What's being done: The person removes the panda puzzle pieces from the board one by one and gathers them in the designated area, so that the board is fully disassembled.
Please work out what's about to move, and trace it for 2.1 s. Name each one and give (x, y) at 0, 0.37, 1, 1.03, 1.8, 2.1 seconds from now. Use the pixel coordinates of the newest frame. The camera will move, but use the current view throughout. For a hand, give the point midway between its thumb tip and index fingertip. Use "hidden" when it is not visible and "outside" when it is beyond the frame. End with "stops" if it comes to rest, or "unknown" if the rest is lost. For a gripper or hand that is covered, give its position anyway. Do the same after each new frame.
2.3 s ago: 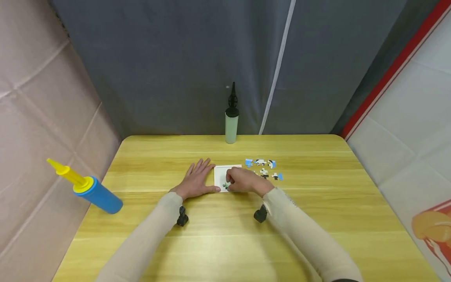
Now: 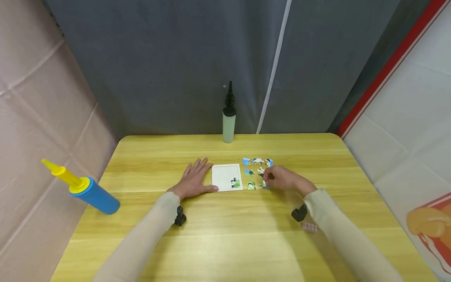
green corner panda puzzle piece: (235, 183) (235, 183) (235, 183) (235, 183) (235, 183) (246, 179)
right hand: (266, 184) (265, 183) (243, 181) (242, 181) (235, 180) (245, 175)

